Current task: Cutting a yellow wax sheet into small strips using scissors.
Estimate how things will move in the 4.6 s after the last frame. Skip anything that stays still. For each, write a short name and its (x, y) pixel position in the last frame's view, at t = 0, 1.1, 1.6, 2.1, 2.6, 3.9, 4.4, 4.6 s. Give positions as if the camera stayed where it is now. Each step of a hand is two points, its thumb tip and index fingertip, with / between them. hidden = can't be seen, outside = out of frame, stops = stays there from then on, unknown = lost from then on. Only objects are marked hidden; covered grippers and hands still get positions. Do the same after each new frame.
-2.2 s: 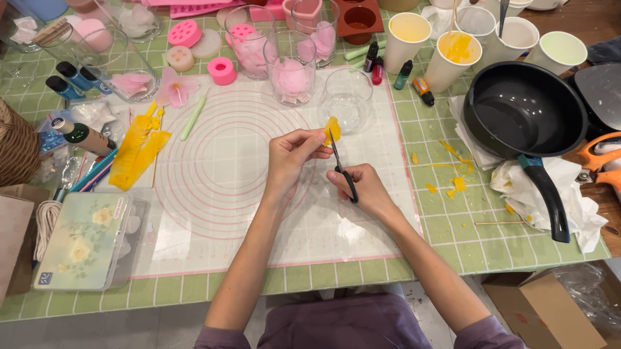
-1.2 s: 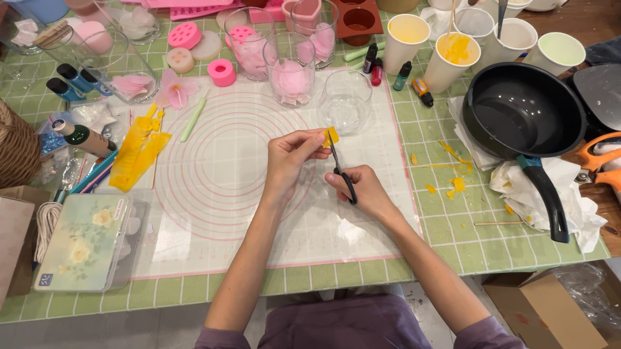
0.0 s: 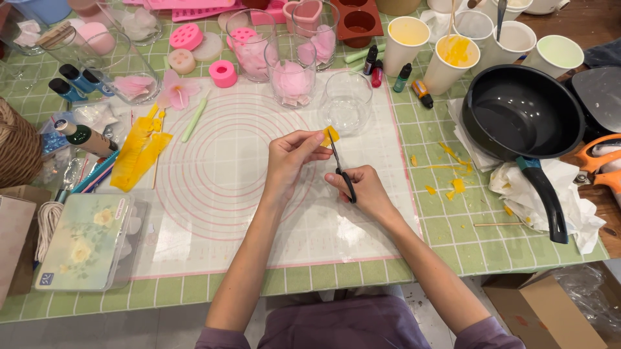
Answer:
left hand: (318, 136)/(324, 135) (321, 136)/(326, 132) (320, 136)/(325, 134) (319, 136)/(324, 135) (320, 136)/(325, 137) (319, 136)/(323, 138) (310, 131)/(315, 120) (317, 138)/(326, 133)

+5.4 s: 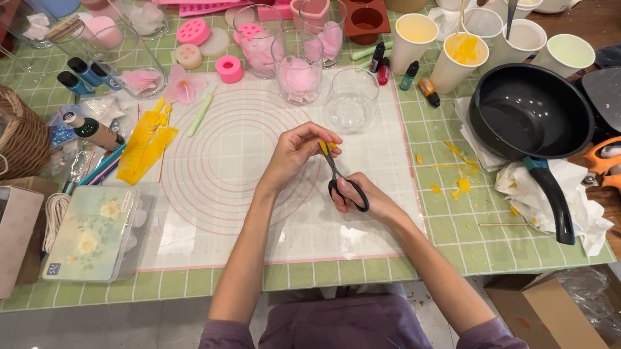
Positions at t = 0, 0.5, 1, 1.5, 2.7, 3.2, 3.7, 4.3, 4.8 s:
black-handled scissors: (337, 175) (338, 174) (336, 176) (335, 176) (336, 177) (337, 177) (342, 176) (364, 157) (360, 156)
small yellow wax strip: (328, 147) (327, 147) (324, 144) (326, 148) (326, 148) (325, 148) (302, 131) (330, 162) (327, 152)
left hand: (322, 142)/(330, 140) (321, 140)/(329, 140) (319, 138)/(326, 139) (321, 141)/(328, 142) (321, 141)/(328, 142) (319, 140)/(327, 142) (296, 123)/(303, 121) (314, 139)/(320, 138) (314, 132)/(318, 135)
right hand: (338, 178)/(347, 205) (334, 179)/(351, 204) (338, 180)/(345, 205) (337, 180)/(346, 205) (333, 181)/(350, 206) (331, 183)/(352, 205) (345, 178)/(338, 202) (340, 168)/(341, 166) (339, 169)/(336, 167)

